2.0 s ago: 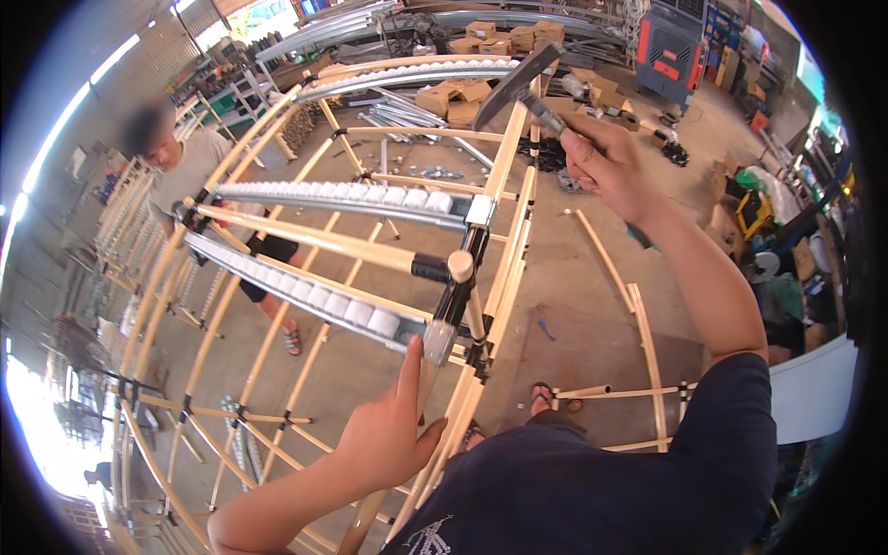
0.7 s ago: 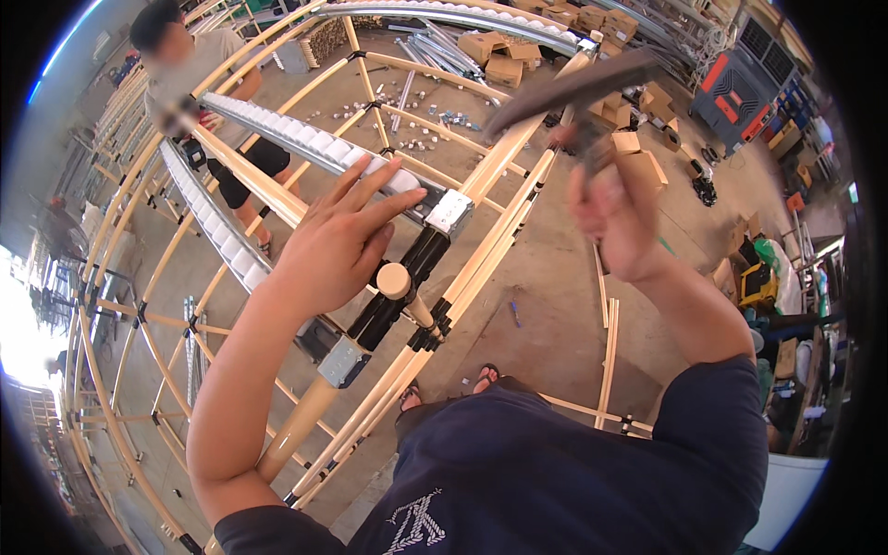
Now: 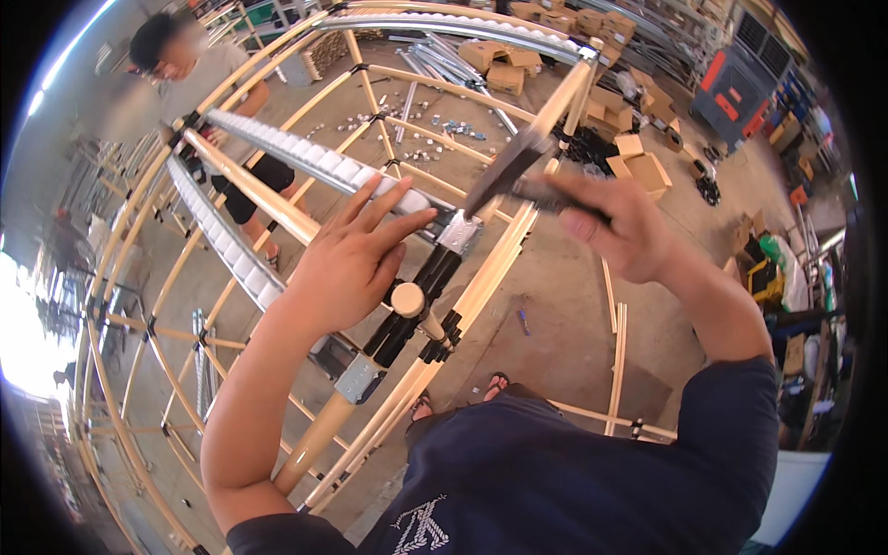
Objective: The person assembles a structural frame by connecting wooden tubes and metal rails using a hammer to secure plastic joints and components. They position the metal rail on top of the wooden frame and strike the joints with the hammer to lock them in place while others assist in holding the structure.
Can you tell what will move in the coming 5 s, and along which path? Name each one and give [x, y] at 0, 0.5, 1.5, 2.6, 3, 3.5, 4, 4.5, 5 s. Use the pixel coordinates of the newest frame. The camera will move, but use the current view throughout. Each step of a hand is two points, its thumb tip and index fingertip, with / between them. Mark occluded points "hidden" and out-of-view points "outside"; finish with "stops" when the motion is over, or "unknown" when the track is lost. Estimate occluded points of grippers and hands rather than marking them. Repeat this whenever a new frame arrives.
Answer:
metal hammer with dark handle: [544, 196] [518, 219] [568, 388] [646, 216] [638, 69] [642, 70] [697, 23] [637, 78] [656, 54]
left hand: [391, 245]/[425, 214] [387, 243]/[421, 209] [413, 238]/[409, 211] [570, 50]/[562, 47] [570, 44]/[566, 43] [560, 38]/[561, 44] stops
right hand: [576, 211]/[555, 160] [557, 243]/[540, 210] [563, 377]/[562, 380] [647, 247]/[646, 238] [662, 88]/[662, 84] [666, 85]/[667, 75] [693, 68]/[687, 59] [669, 91]/[668, 81] [663, 82]/[662, 75]

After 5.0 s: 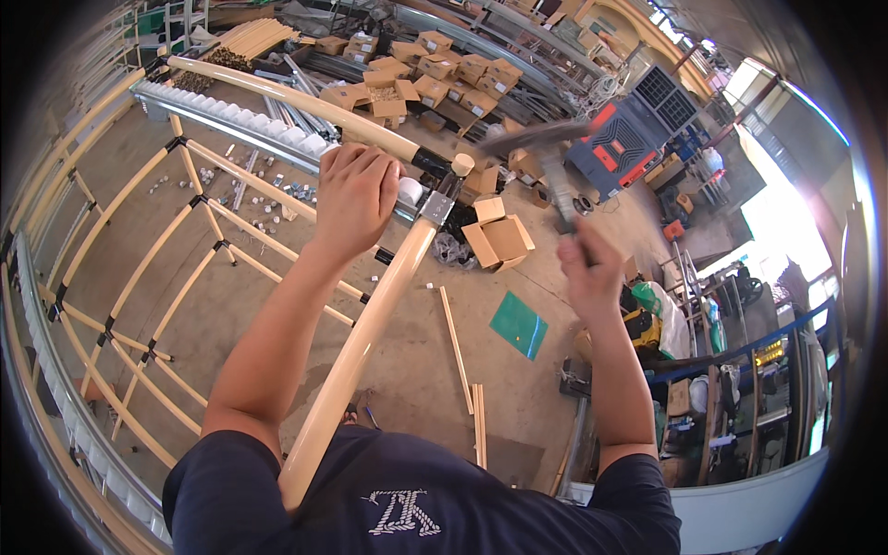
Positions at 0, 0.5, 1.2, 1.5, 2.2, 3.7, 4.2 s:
metal hammer with dark handle: [558, 187] [547, 208] [556, 331] [516, 402] [516, 291] [334, 85] [230, 91]
left hand: [393, 166]/[396, 173] [399, 170]/[398, 175] [394, 177]/[398, 173] [288, 121]/[278, 136] [208, 126]/[166, 120] [148, 128]/[127, 111] [147, 109]/[127, 117]
right hand: [557, 241]/[558, 218] [556, 255]/[562, 233] [539, 331]/[536, 326] [508, 406]/[510, 411] [522, 294]/[519, 304] [337, 90]/[332, 87] [236, 93]/[232, 95]

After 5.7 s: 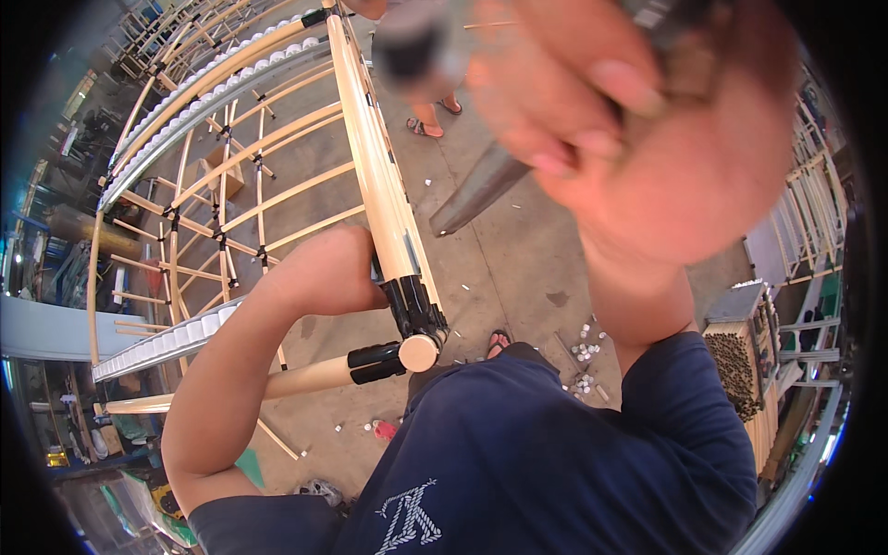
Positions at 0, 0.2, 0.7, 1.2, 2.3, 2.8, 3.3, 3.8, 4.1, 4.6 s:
metal hammer with dark handle: [610, 97] [462, 86] [486, 82] [472, 262] [462, 302] [466, 298] [475, 297] [451, 295] [479, 297] [511, 307]
right hand: [730, 74]/[621, 70] [610, 32]/[494, 71] outside/[435, 73] [487, 291]/[468, 242] [473, 337]/[469, 256] [463, 329]/[462, 249] [460, 334]/[452, 256] [459, 327]/[459, 248] [476, 333]/[474, 263] [492, 335]/[475, 254]

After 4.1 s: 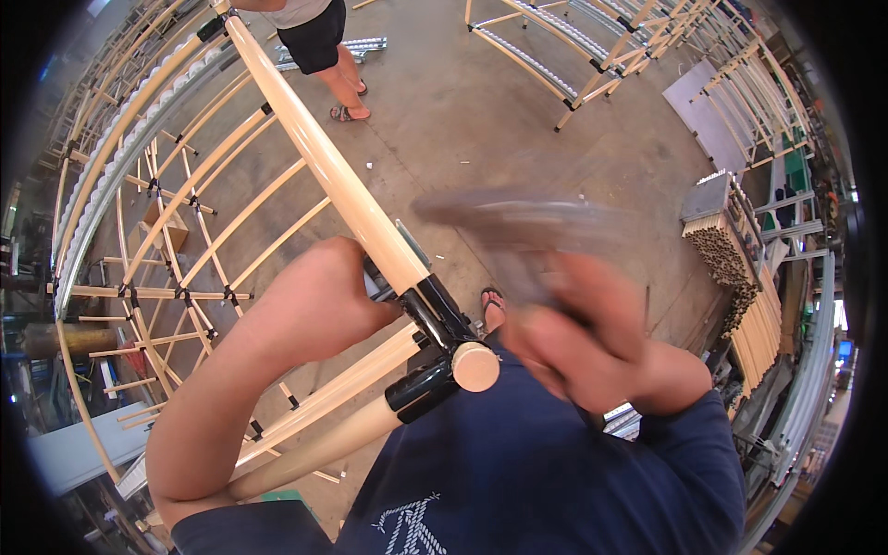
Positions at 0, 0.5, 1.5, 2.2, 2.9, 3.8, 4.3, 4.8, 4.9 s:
metal hammer with dark handle: [524, 275] [577, 279] [522, 197] [495, 130] [467, 160] [521, 85] outside [420, 35] [437, 35]
left hand: [398, 304]/[378, 276] [401, 301]/[379, 268] [388, 320]/[363, 275] [359, 330]/[338, 291] [360, 335]/[339, 296] [362, 333]/[341, 300] [358, 329]/[340, 293] [375, 323]/[353, 281] [378, 323]/[356, 278]
right hand: [537, 319]/[501, 235] [563, 318]/[509, 225] [528, 227]/[534, 218] [542, 146]/[493, 117] [524, 152]/[483, 123] [563, 120]/[506, 102] unknown

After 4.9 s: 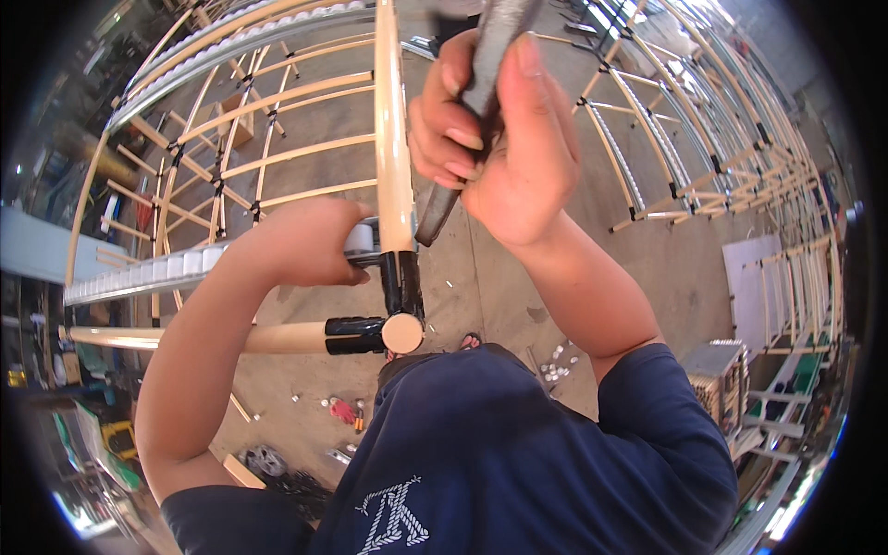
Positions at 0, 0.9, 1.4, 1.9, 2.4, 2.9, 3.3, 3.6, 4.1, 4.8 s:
metal hammer with dark handle: [484, 76] [613, 239] [520, 210] [568, 256] [499, 249] [476, 271] [493, 261] [491, 274] [468, 296] [475, 289]
left hand: [359, 278]/[364, 237] [372, 248]/[373, 187] [511, 133]/[484, 111] [538, 407]/[547, 392] [323, 261]/[311, 224] [338, 262]/[328, 233] [315, 274]/[321, 249] [317, 276]/[321, 240] [320, 273]/[324, 248] [318, 275]/[326, 248]
right hand: [532, 34]/[443, 89] [725, 212]/[697, 225] [567, 261]/[484, 287] [578, 223]/[530, 215] [511, 266]/[506, 280] [496, 303]/[483, 306] [498, 300]/[487, 310] [492, 321]/[479, 323] [480, 338]/[474, 341] [483, 325]/[477, 341]

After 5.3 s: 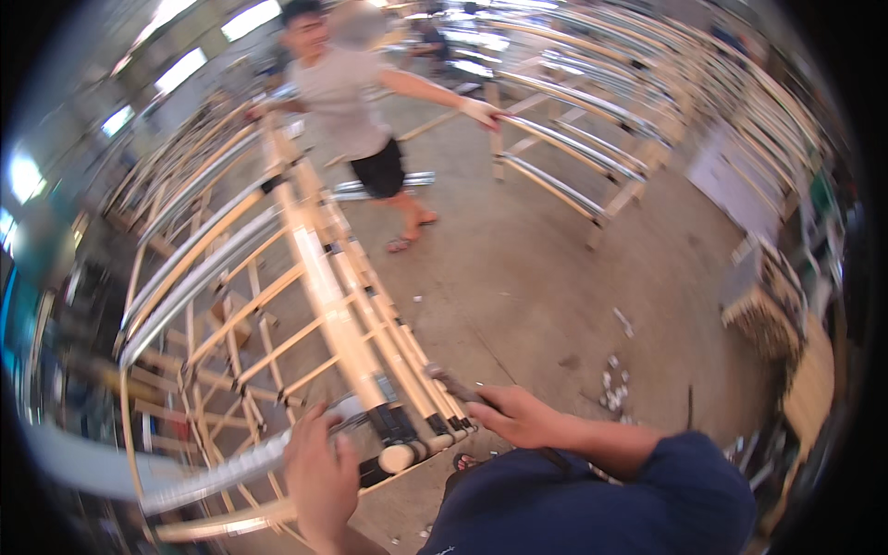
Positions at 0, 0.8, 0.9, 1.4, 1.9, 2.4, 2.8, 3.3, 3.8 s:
metal hammer with dark handle: [469, 397] [488, 389] [489, 389] [481, 394] [479, 396] [483, 405] [504, 398] [521, 406] [561, 426]
left hand: [330, 447]/[326, 430] [350, 445]/[328, 412] [351, 444]/[329, 410] [337, 446]/[321, 416] [351, 432]/[331, 410] [341, 425]/[330, 419] [365, 400]/[348, 391] stops
right hand: [466, 412]/[473, 414] [496, 405]/[505, 402] [496, 404]/[505, 401] [488, 412]/[497, 407] [484, 413]/[495, 408] [488, 424]/[495, 419] [507, 418]/[513, 413] [529, 425]/[522, 425] [554, 438]/[553, 442]

